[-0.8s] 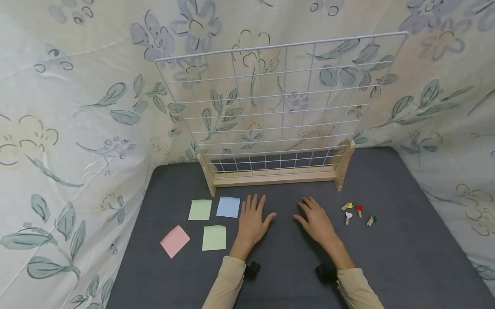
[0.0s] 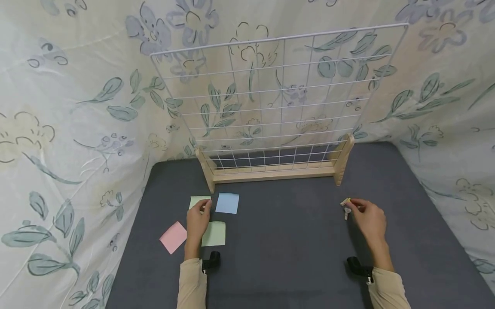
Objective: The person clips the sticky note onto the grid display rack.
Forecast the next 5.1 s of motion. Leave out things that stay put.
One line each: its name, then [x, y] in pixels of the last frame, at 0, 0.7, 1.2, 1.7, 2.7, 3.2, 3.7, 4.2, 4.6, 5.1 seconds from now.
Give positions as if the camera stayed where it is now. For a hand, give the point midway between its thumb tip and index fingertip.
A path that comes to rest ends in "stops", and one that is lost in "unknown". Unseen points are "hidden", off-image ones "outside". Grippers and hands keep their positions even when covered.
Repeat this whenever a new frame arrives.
green sticky note: [214, 233] [214, 233] [216, 233] [223, 225] [227, 185] [220, 169] [215, 154] [209, 137] [202, 118] [194, 93]
white heart clothespin: [346, 213] [344, 213] [337, 210] [318, 200] [280, 174] [268, 161] [262, 143] [252, 124] [239, 104] [222, 74]
left hand: [211, 201] [205, 225] [208, 226] [213, 218] [217, 180] [210, 164] [204, 147] [196, 125] [188, 105] [178, 79]
right hand: [352, 202] [349, 213] [341, 208] [320, 198] [281, 173] [270, 158] [263, 140] [253, 120] [241, 99] [224, 67]

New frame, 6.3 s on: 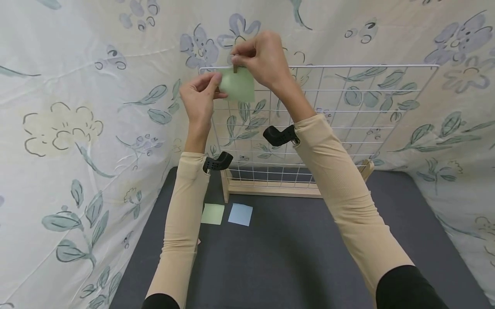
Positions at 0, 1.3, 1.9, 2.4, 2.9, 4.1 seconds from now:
left hand: [222, 72] [226, 110] [238, 144] [243, 168] [238, 191] [238, 206]
right hand: [233, 57] [269, 102] [284, 137] [293, 162] [304, 183] [408, 244]

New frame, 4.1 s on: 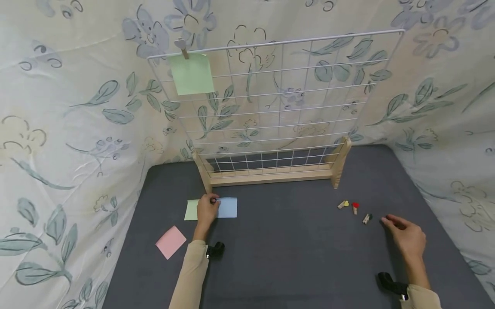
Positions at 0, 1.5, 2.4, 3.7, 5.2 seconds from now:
blue sticky note: [227, 208] [234, 211] [241, 198] [250, 163] [249, 87]
green heart clothespin: [367, 218] [358, 208] [309, 184] [279, 152] [276, 60]
left hand: [220, 200] [225, 203] [232, 190] [240, 154] [231, 73]
right hand: [391, 218] [363, 202] [309, 183] [280, 150] [276, 52]

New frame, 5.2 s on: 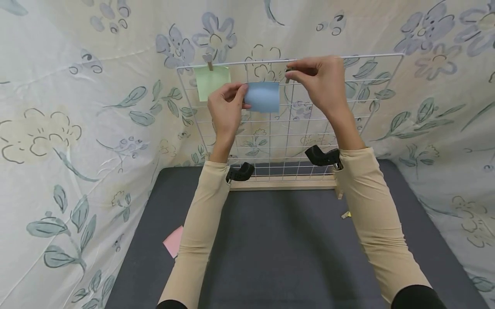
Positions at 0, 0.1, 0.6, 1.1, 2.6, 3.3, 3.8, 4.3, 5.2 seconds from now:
blue sticky note: [262, 97] [262, 93] [261, 83] stops
green heart clothespin: [288, 75] [283, 65] [263, 56] stops
left hand: [248, 84] [248, 80] [247, 68] [247, 66] [248, 105] [247, 139] [245, 168] [244, 191] [197, 203]
right hand: [288, 68] [284, 58] [265, 45] [262, 46] [285, 101] [289, 133] [289, 162] [290, 183] [345, 200]

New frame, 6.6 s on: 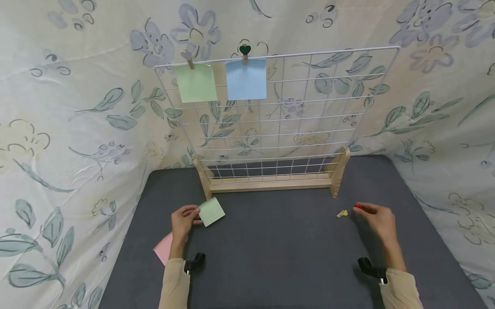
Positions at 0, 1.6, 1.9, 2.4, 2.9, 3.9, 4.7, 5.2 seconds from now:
green sticky note: [210, 211] [277, 175] [284, 165] [290, 147] [301, 128] [301, 84] [299, 77] [299, 77]
red heart clothespin: [358, 208] [307, 166] [310, 157] [314, 141] [320, 125] [339, 61] [306, 45] [300, 51]
left hand: [200, 209] [268, 168] [274, 157] [279, 137] [289, 118] [289, 69] [288, 60] [287, 59]
right hand: [358, 206] [308, 166] [310, 156] [316, 141] [323, 123] [342, 57] [307, 41] [303, 43]

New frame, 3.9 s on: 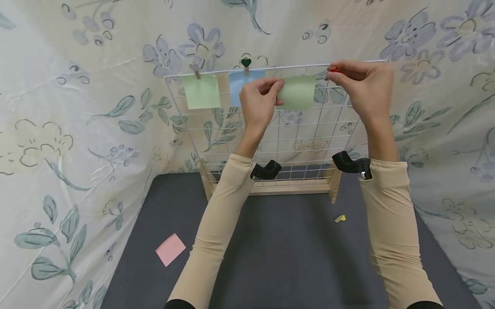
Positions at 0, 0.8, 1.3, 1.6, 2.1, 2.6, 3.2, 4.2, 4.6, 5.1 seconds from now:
pink sticky note: [170, 250] [170, 250] [170, 250] [170, 250] [170, 250] [170, 250] [170, 250] [170, 250] [170, 250] [179, 243]
red heart clothespin: [331, 72] [302, 57] [296, 63] stops
left hand: [284, 79] [284, 71] [283, 70] [281, 73] [279, 94] [264, 137] [242, 179] [181, 216] [147, 244] [157, 247]
right hand: [331, 68] [300, 55] [297, 56] [306, 53] [316, 92] [322, 131] [328, 174] [355, 211] [352, 219] [347, 218]

